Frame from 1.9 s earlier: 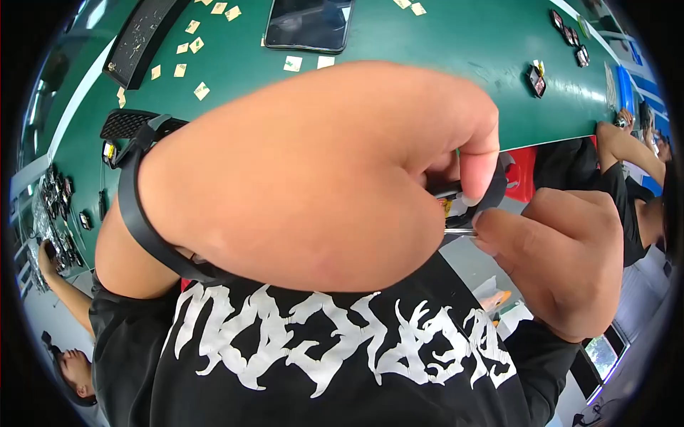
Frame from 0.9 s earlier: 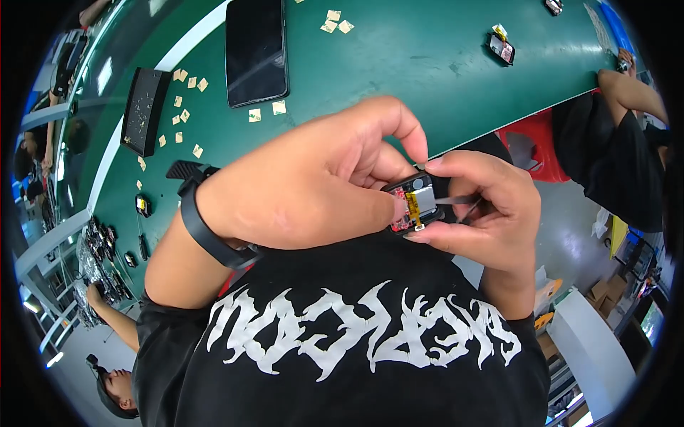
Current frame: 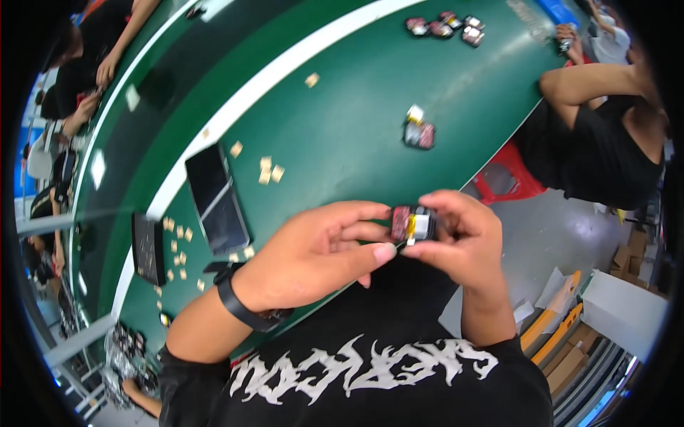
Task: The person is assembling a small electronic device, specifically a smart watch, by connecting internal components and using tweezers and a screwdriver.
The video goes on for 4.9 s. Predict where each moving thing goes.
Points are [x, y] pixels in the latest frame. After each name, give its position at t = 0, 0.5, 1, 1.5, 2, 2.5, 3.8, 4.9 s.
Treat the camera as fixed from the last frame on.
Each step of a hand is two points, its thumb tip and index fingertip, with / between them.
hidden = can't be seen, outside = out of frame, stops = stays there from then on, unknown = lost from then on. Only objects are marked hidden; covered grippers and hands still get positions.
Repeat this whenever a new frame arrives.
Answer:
metal tweezers: [447, 226] [515, 66] [488, 48] [473, 37] [340, 227] [278, 292] [295, 285] [242, 325]
open smartwatch case with red board: [414, 224] [500, 60] [497, 62] [492, 63] [487, 65] [487, 65] [487, 65] hidden
open smartwatch case with red board: [419, 133] [421, 136] [375, 168] [276, 243] [234, 244] [238, 277] [264, 291] [231, 330]
left hand: [392, 245]/[402, 217] [418, 147]/[419, 108] [397, 168]/[389, 154] [259, 238]/[259, 225] [223, 255]/[223, 231] [238, 292]/[226, 252] [261, 308]/[258, 282] [225, 348]/[228, 317]
right hand: [409, 252]/[420, 205] [495, 71]/[503, 69] [478, 49]/[493, 50] [464, 46]/[478, 44] [345, 241]/[335, 212] [277, 289]/[256, 283] [269, 283]/[283, 274] [234, 332]/[244, 332]

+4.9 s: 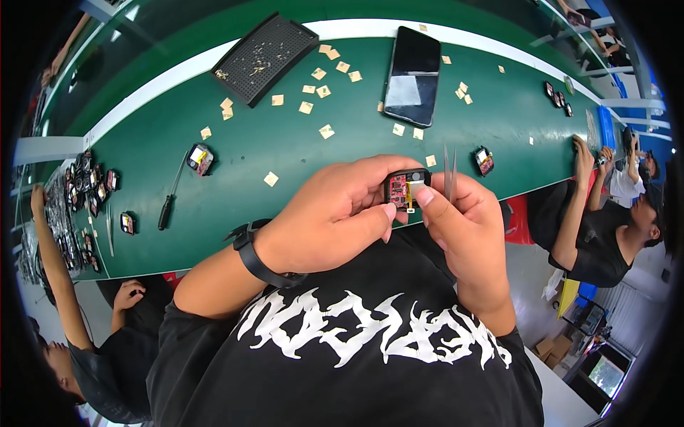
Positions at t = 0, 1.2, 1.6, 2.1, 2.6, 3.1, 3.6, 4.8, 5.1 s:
metal tweezers: [450, 184] [437, 192] [416, 182] [464, 176] [499, 172] [526, 200] [548, 228] [558, 224] [550, 232]
open smartwatch case with red board: [407, 189] [392, 206] [379, 196] [128, 184] hidden hidden hidden hidden hidden
open smartwatch case with red board: [484, 161] [484, 161] [484, 161] [484, 161] [483, 166] [497, 175] [516, 191] [519, 219] [521, 227]
left hand: [392, 208]/[416, 171] [356, 218]/[387, 163] [363, 215]/[374, 170] [124, 188]/[122, 183] [220, 124]/[201, 114] [502, 177]/[496, 160] [521, 188]/[514, 171] [526, 207]/[523, 203] [526, 212]/[528, 215]
right hand: [422, 191]/[415, 199] [403, 214]/[403, 210] [395, 208]/[393, 202] [466, 169]/[494, 142] [472, 175]/[491, 161] [500, 207]/[515, 184] [528, 226]/[540, 199] [564, 248]/[573, 215] [556, 242]/[563, 222]

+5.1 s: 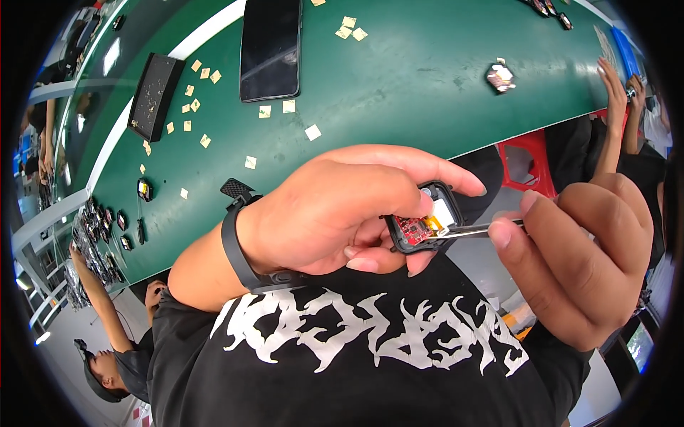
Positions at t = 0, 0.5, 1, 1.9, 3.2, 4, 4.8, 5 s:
metal tweezers: [486, 228] [478, 235] [485, 227] [489, 230] [467, 241] [455, 235] [442, 221] [437, 216]
open smartwatch case with red board: [423, 218] [424, 220] [424, 218] [434, 211] [421, 218] [408, 203] [404, 188] [404, 187]
left hand: [413, 197]/[465, 188] [412, 214]/[465, 197] [400, 218]/[457, 196] [415, 212]/[468, 193] [396, 249]/[462, 191] [369, 226]/[433, 163] [388, 216]/[428, 162] [389, 211]/[420, 165]
right hand: [513, 243]/[508, 213] [501, 241]/[504, 226] [516, 223]/[500, 218] [525, 245]/[514, 212] [500, 233]/[486, 219] [482, 227]/[468, 215] [477, 218]/[457, 204] [471, 216]/[455, 202]

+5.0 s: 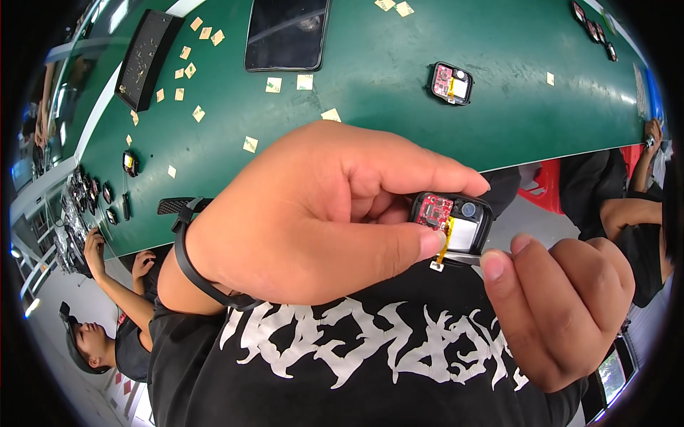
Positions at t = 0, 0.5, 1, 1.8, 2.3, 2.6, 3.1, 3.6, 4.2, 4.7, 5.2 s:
metal tweezers: [474, 257] [488, 284] [487, 281] [490, 283] [504, 280] [479, 293] [458, 291] [510, 270] [503, 201] [552, 191] [623, 143]
open smartwatch case with red board: [450, 225] [464, 248] [461, 250] [473, 248] [477, 260] [464, 287] [423, 291] [451, 282] [480, 280] [564, 162] [622, 127]
left hand: [422, 245]/[464, 189] [440, 268]/[481, 220] [438, 263]/[479, 206] [418, 255]/[476, 210] [417, 254]/[474, 207] [417, 263]/[473, 216] [397, 260]/[453, 213] [409, 259]/[454, 196] [439, 229]/[456, 201] [469, 133]/[477, 106] [452, 123]/[489, 62]
right hand: [507, 260]/[502, 252] [515, 288]/[519, 275] [510, 276]/[515, 276] [509, 292]/[522, 277] [522, 291]/[544, 272] [498, 314]/[515, 287] [489, 320]/[489, 293] [515, 297]/[546, 262] [461, 232]/[472, 194] [497, 200]/[528, 139] [609, 127]/[616, 128]

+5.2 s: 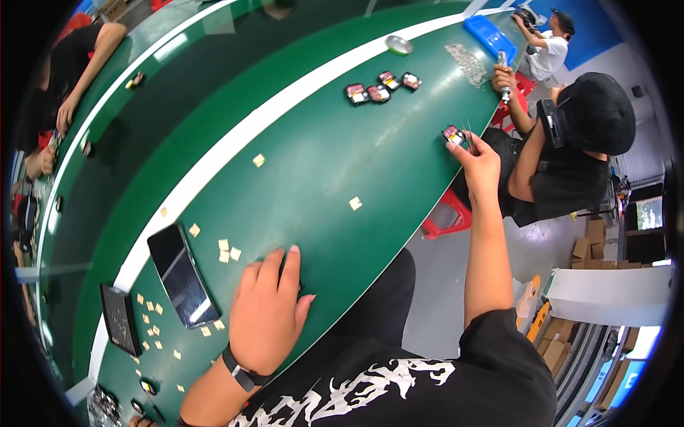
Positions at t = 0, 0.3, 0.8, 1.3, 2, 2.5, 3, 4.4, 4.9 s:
metal tweezers: [471, 140] [468, 117] [456, 160] [415, 181] [395, 259] [364, 348] [395, 364] [370, 390] [367, 389]
open smartwatch case with red board: [455, 138] [453, 109] [457, 113] hidden hidden hidden hidden hidden hidden
open smartwatch case with red board: [285, 288] [285, 293] [281, 312] [239, 352] [139, 388] stops
open smartwatch case with red board: [410, 81] [410, 81] [410, 81] [410, 81] [408, 78] [308, 350] [330, 409] [318, 424] [319, 423]
left hand: [303, 300]/[294, 253] [288, 303]/[279, 269] [301, 318]/[267, 289] [254, 354]/[223, 341] [156, 393]/[142, 391] [303, 349]/[290, 286] [321, 387]/[327, 342] [321, 397]/[338, 361] [324, 394]/[342, 362]
right hand: [449, 145]/[459, 134] [448, 111]/[457, 109] [441, 165]/[436, 164] [402, 180]/[408, 182] [402, 85]/[411, 71] [322, 336]/[338, 309] [407, 359]/[406, 361] [396, 380]/[370, 390] [394, 378]/[370, 387]

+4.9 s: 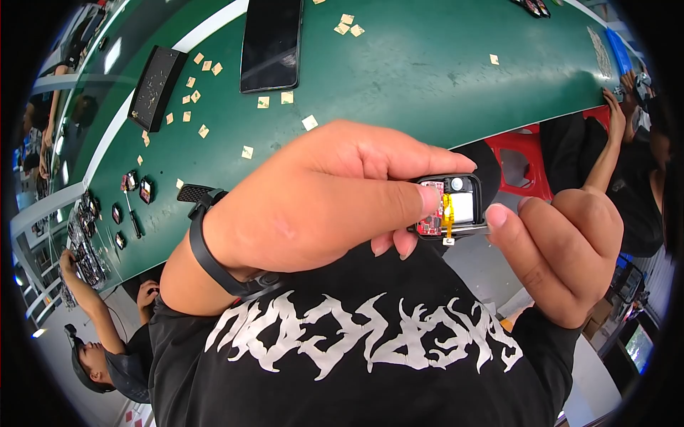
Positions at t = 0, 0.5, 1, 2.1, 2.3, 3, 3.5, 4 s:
metal tweezers: [474, 227] [472, 229] [473, 232] [449, 218] [444, 220] [445, 230] [439, 225] [432, 228]
open smartwatch case with red board: [447, 206] [422, 184] [406, 171] [378, 142] [365, 137] [364, 136] [348, 125] [353, 136]
left hand: [432, 192]/[459, 170] [435, 197]/[461, 169] [420, 208]/[447, 178] [400, 205]/[435, 161] [401, 197]/[433, 155] [391, 208]/[433, 165] [380, 202]/[425, 158] [381, 206]/[423, 165]
right hand: [502, 234]/[507, 204] [500, 235]/[499, 201] [498, 231]/[497, 206] [475, 227]/[466, 193] [471, 224]/[465, 189] [469, 232]/[465, 201] [462, 238]/[456, 195] [463, 225]/[452, 195]

